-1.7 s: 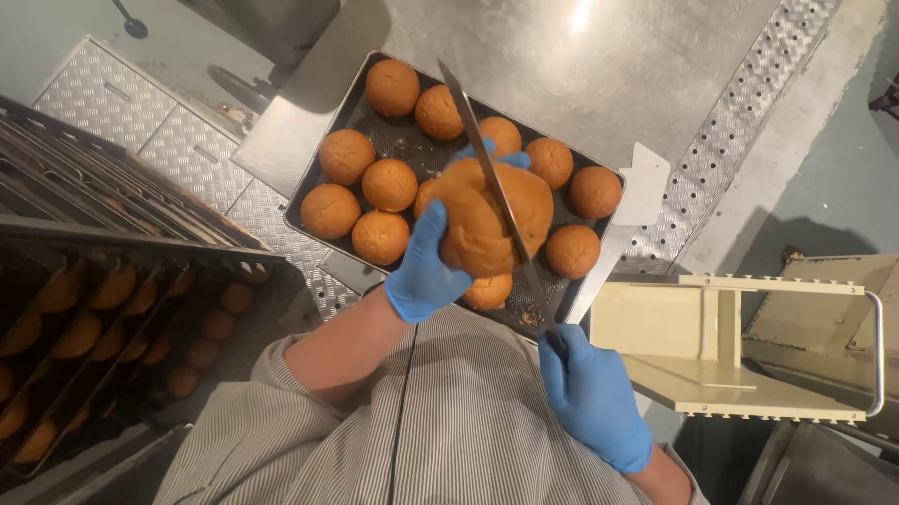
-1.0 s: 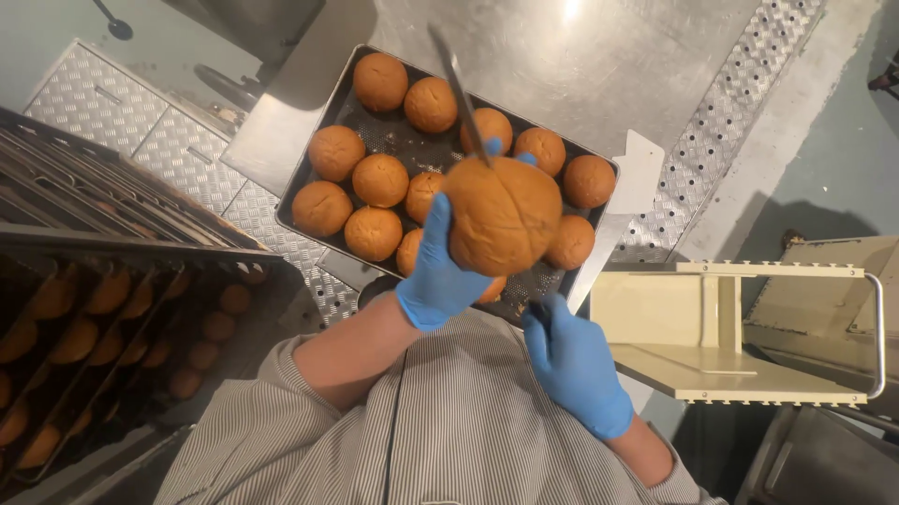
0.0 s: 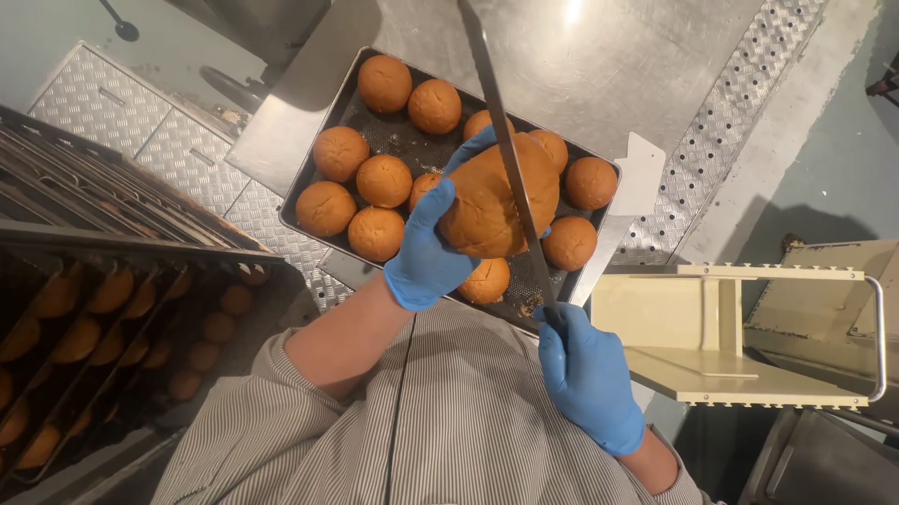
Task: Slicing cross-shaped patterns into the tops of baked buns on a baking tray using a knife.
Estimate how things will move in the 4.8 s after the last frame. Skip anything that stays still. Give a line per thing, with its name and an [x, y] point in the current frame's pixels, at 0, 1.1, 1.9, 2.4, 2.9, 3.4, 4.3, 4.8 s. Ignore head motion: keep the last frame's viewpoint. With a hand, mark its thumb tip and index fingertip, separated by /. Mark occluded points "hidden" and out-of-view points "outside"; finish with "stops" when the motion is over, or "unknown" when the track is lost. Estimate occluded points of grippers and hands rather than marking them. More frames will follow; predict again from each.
long serrated knife: [511, 168] [537, 172] [789, 281] [774, 283] [501, 207] [297, 151] [250, 178] [228, 190]
white plastic scraper: [638, 175] [638, 175] [638, 175] [638, 175] [638, 175] [660, 199] [559, 233] [556, 232]
dark baking tray: [449, 191] [449, 191] [449, 191] [449, 191] [449, 191] [449, 191] [447, 218] [442, 219]
round baked bun: [497, 199] [554, 229] [534, 331] stops
round baked bun: [569, 243] [569, 243] [569, 243] [583, 266] [567, 279] stops
left hand: [439, 182]/[491, 141] [517, 213]/[556, 176] [545, 293]/[539, 284] [594, 270]/[566, 241] [539, 259]/[546, 271] [352, 227]/[369, 237] [276, 243]/[276, 254] [269, 227]/[271, 239]
right hand: [546, 329]/[547, 311] [548, 315]/[555, 314] [710, 391]/[696, 380] [704, 383]/[693, 375] [572, 285]/[573, 270] [665, 228]/[682, 227] [596, 244]/[604, 238] [597, 249]/[599, 246]

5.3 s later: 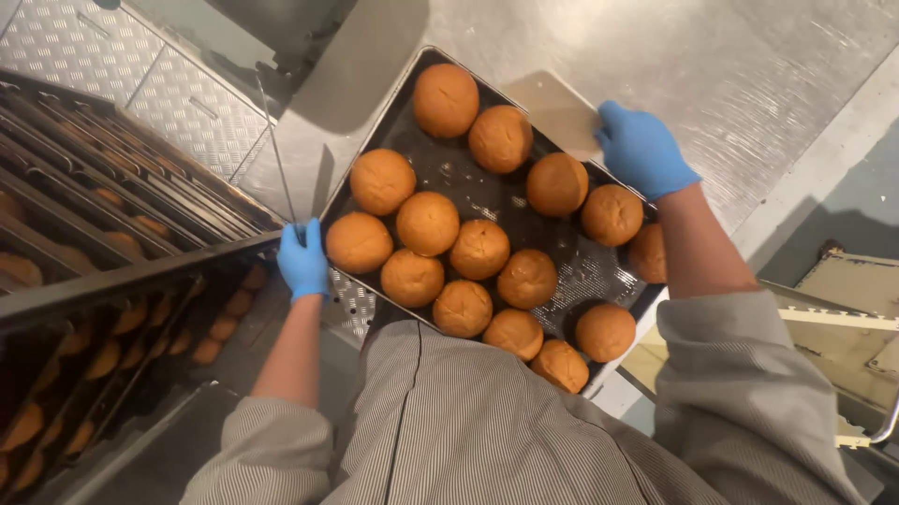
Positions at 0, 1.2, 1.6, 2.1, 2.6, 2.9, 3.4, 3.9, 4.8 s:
long serrated knife: [282, 175] [280, 185] [284, 177] [281, 166] [323, 161] [323, 163] [326, 152] [344, 157] [338, 157]
white plastic scraper: [556, 112] [560, 122] [560, 122] [552, 139] [514, 98] [495, 94] [506, 74] [534, 75] [486, 83]
dark baking tray: [492, 227] [491, 229] [492, 226] [494, 222] [500, 238] [500, 240] [505, 232] stops
round baked bun: [500, 139] [500, 139] [500, 139] [500, 139] [500, 139] [500, 139] [513, 147] [486, 180] [486, 180]
round baked bun: [556, 184] [552, 188] [553, 184] [527, 203] [540, 215] stops
left hand: [315, 220]/[308, 233] [314, 223]/[308, 241] [316, 221]/[307, 234] [315, 222]/[308, 237] [321, 212]/[315, 224] [324, 214]/[319, 229] [330, 210]/[325, 226] stops
right hand: [597, 129]/[606, 118] [592, 155]/[603, 144] [593, 155]/[607, 150] [575, 181]/[594, 173] [552, 124]/[567, 122] [539, 112]/[550, 105] [543, 123]/[558, 112] [555, 114]/[568, 80] [515, 75]/[526, 69]

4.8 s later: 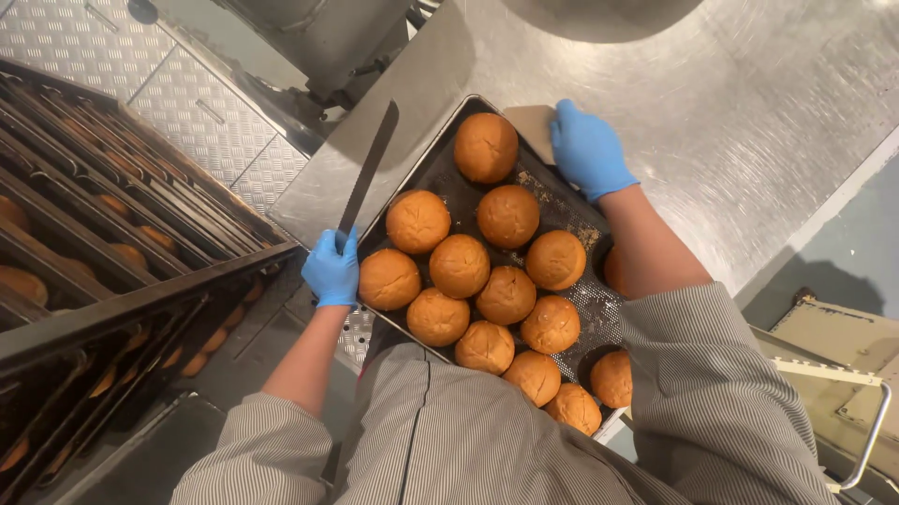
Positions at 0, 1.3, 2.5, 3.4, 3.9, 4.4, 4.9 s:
long serrated knife: [367, 175] [358, 159] [364, 159] [374, 161] [376, 154] [370, 157] [574, 157]
white plastic scraper: [534, 129] [722, 188] [685, 252] [673, 249] [724, 254] [806, 287] [762, 263]
dark baking tray: [523, 269] [520, 249] [519, 267] [514, 257] [513, 253] [507, 255] [556, 256]
round baked bun: [614, 268] [614, 268] [645, 271] stops
left hand: [354, 229]/[342, 244] [349, 214]/[339, 230] [357, 206]/[342, 223] [365, 210]/[341, 222] [367, 207]/[342, 218] [361, 210]/[338, 222] [542, 185]/[529, 179]
right hand: [553, 121]/[563, 116] [744, 183]/[760, 177] [664, 245]/[668, 241] [655, 251]/[653, 243] [719, 246]/[710, 240] [787, 264]/[771, 246] [750, 264]/[748, 258]

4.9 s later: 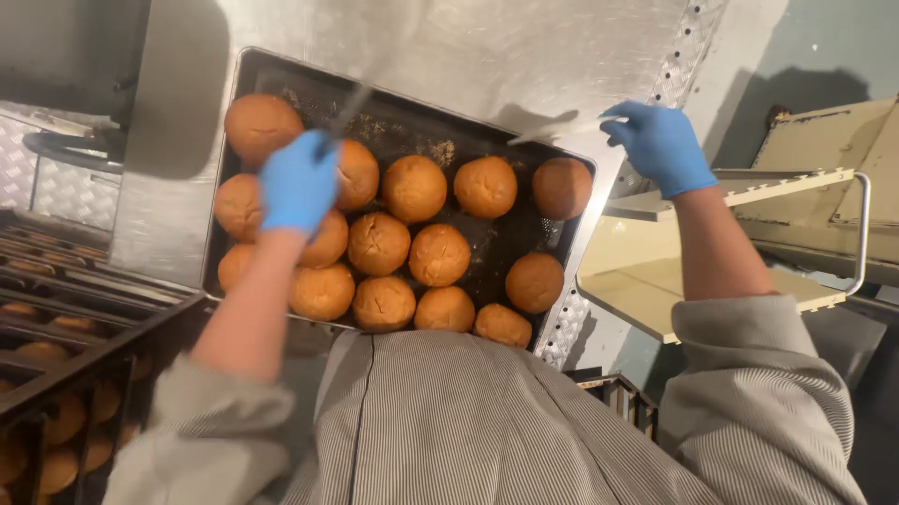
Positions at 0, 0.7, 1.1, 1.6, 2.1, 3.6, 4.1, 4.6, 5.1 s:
long serrated knife: [358, 95] [488, 89] [500, 85] [503, 77] [511, 70] [539, 153] [554, 144] [493, 152] [326, 173]
white plastic scraper: [583, 135] [549, 137] [553, 138] [537, 132] [524, 161] [581, 90] stops
dark baking tray: [398, 210] [390, 218] [400, 216] [393, 202] [389, 207] [356, 265] stops
round baked bun: [263, 129] [263, 129] [263, 129] [263, 129] [263, 129] [339, 115] [312, 105] [227, 212] [330, 265]
left hand: [335, 145]/[326, 143] [444, 120]/[430, 113] [447, 122]/[433, 119] [447, 119]/[432, 114] [449, 105]/[440, 99] [349, 127]/[303, 84] [281, 104]/[303, 83] [83, 243]/[229, 138] [244, 326]/[348, 227]
right hand: [605, 127]/[605, 119] [586, 139]/[587, 134] [585, 154]/[597, 143] [570, 153]/[587, 138] [565, 182]/[570, 175] [479, 283]/[483, 278] [500, 273]/[501, 245] [485, 321]/[477, 294] [446, 361]/[453, 339]

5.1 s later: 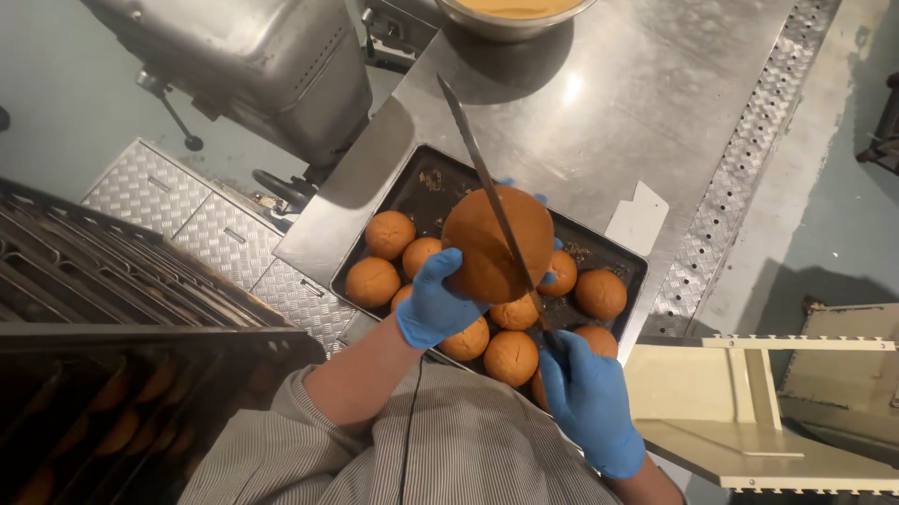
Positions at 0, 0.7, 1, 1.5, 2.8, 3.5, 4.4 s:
long serrated knife: [496, 208] [491, 199] [488, 207] [497, 266] [503, 241] [528, 228] [504, 238]
round baked bun: [497, 244] [506, 256] [508, 264] [488, 262] [494, 255] [481, 256] [504, 257]
left hand: [453, 255]/[509, 229] [467, 263]/[509, 245] [473, 270]/[516, 244] [436, 238]/[504, 226] [460, 239]/[512, 224] [426, 251]/[495, 202] [465, 248]/[503, 229]
right hand: [542, 357]/[550, 338] [530, 363]/[535, 348] [522, 357]/[530, 345] [550, 367]/[557, 357] [547, 382]/[555, 375] [567, 381]/[564, 362] [541, 383]/[544, 374]

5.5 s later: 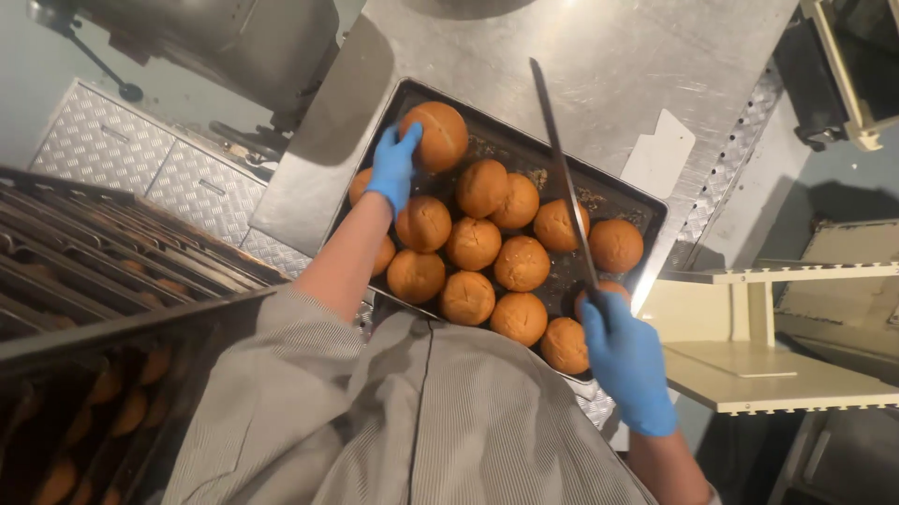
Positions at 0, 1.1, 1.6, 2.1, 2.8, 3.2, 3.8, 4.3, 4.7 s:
long serrated knife: [569, 189] [578, 174] [653, 95] [548, 159] [526, 154] [503, 189] [504, 176] [528, 178] [534, 157]
round baked bun: [434, 136] [409, 101] stops
round baked bun: [482, 187] [505, 207] [544, 243] [505, 219] [528, 244] [502, 220] [528, 239] [505, 220] [530, 241]
left hand: [421, 126]/[407, 117] [513, 209]/[496, 177] [503, 241]/[554, 180] [445, 253]/[490, 163] [496, 265]/[537, 204] [472, 241]/[514, 204] [478, 250]/[535, 191] [447, 219]/[521, 175] [483, 244]/[527, 185]
right hand: [585, 308]/[589, 297] [578, 285]/[585, 276] [579, 274]/[587, 242] [558, 349]/[553, 323] [552, 337]/[561, 321] [544, 349]/[552, 331] [541, 340]/[547, 323] [567, 350]/[572, 337] [557, 340]/[566, 332]

